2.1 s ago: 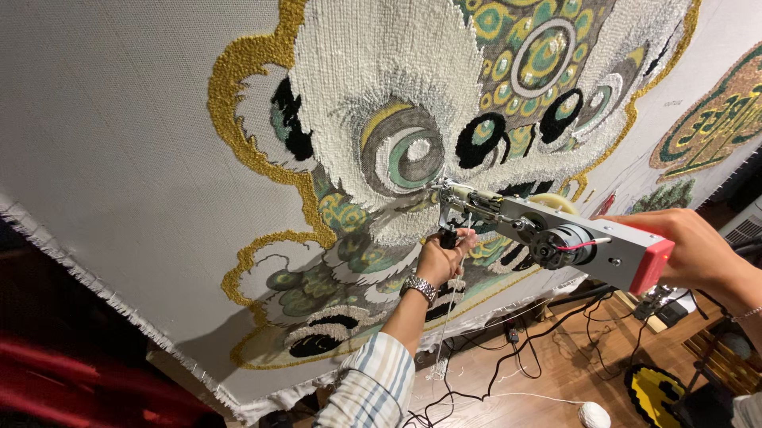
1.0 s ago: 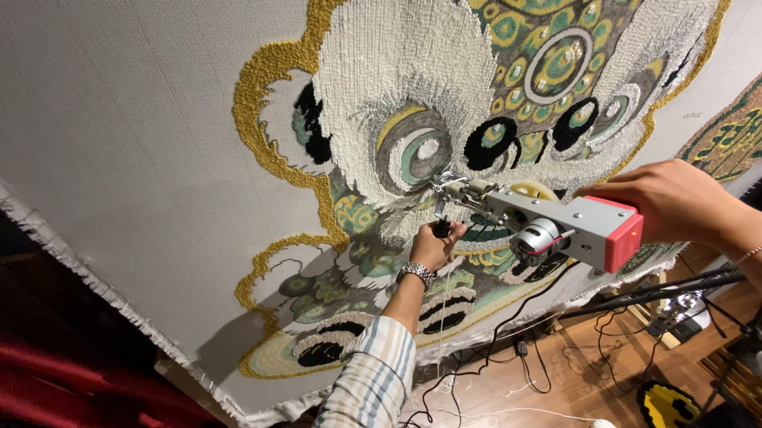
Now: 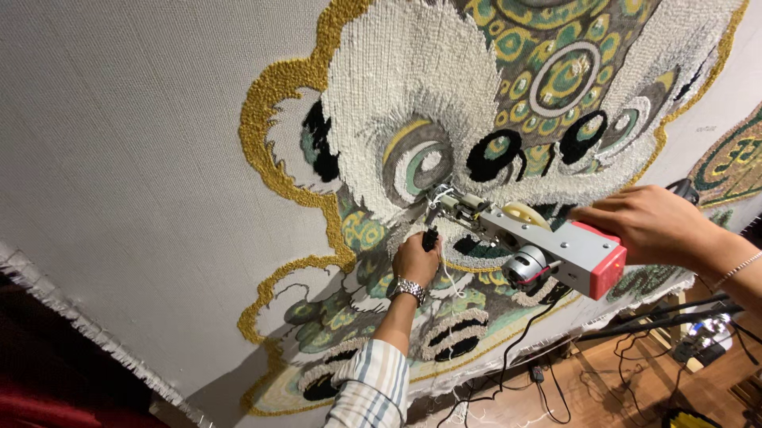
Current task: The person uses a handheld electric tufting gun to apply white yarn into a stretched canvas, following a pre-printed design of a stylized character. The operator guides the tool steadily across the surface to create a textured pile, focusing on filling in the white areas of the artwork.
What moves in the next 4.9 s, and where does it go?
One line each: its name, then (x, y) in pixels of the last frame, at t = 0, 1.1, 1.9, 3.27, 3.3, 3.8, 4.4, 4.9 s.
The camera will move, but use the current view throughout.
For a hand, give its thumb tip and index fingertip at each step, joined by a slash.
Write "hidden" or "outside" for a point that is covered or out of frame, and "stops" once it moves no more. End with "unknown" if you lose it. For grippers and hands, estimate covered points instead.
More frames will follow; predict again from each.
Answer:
silver and red electric tufting gun: (535, 241) (530, 244) (530, 235) (525, 251) (523, 250) (520, 254) (515, 257) (514, 251)
left hand: (439, 239)/(434, 249) (431, 239)/(425, 243) (426, 245)/(419, 245) (416, 246)/(406, 239) (416, 248)/(406, 241) (414, 250)/(405, 242) (411, 251)/(403, 242) (408, 245)/(400, 237)
right hand: (596, 245)/(570, 210) (584, 255)/(569, 222) (579, 264)/(565, 222) (571, 289)/(562, 253) (571, 290)/(562, 253) (564, 295)/(561, 275) stops

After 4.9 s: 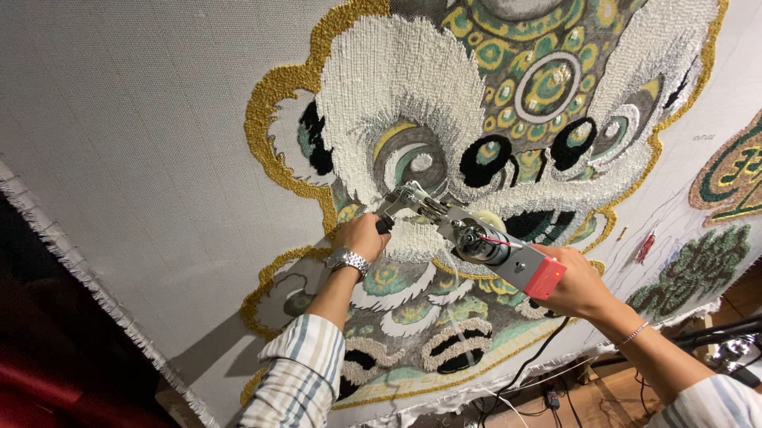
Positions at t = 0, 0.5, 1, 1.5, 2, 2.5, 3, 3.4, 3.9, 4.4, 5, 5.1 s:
left hand: (388, 237)/(383, 231) (388, 234)/(383, 229) (384, 231)/(379, 227) (385, 231)/(380, 225) (385, 231)/(380, 224) (385, 227)/(377, 215) (377, 222)/(374, 211) stops
right hand: (527, 282)/(529, 266) (524, 279)/(529, 267) (521, 281)/(530, 272) (523, 283)/(531, 274) (521, 286)/(530, 279) (515, 285)/(517, 275) (504, 290)/(498, 270) (501, 294)/(499, 277) (497, 297)/(498, 283) (499, 295)/(497, 282) (496, 292)/(492, 287) (495, 291)/(491, 286)

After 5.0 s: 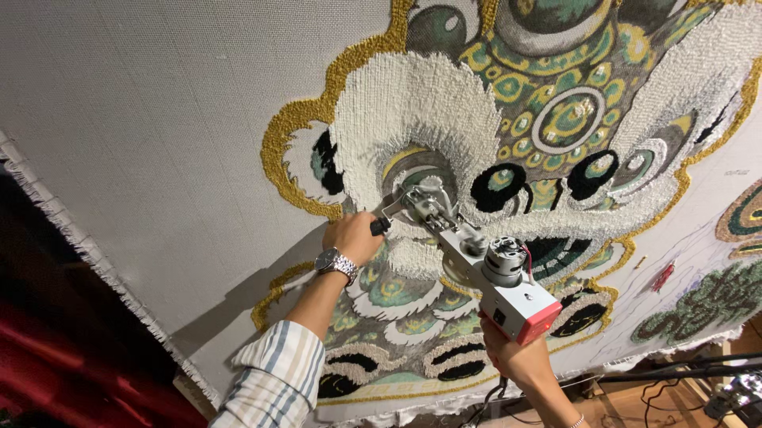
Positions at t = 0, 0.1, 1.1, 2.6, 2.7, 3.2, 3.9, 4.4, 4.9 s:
silver and red electric tufting gun: (489, 269) (489, 268) (475, 269) (478, 263) (477, 260) (480, 260) (482, 257) stops
left hand: (377, 235)/(377, 230) (376, 236)/(377, 231) (370, 233)/(369, 226) (376, 227)/(371, 217) (377, 225)/(372, 216) (378, 226)/(372, 218) (378, 223)/(370, 219) (380, 222)/(371, 214) (382, 220)/(372, 213)
right hand: (484, 320)/(481, 314) (483, 319)/(480, 313) (459, 319)/(459, 314) (457, 312)/(452, 308) (458, 311)/(451, 307) (459, 309)/(452, 306) (462, 307)/(456, 304) (463, 306)/(457, 303) (467, 303)/(460, 299)

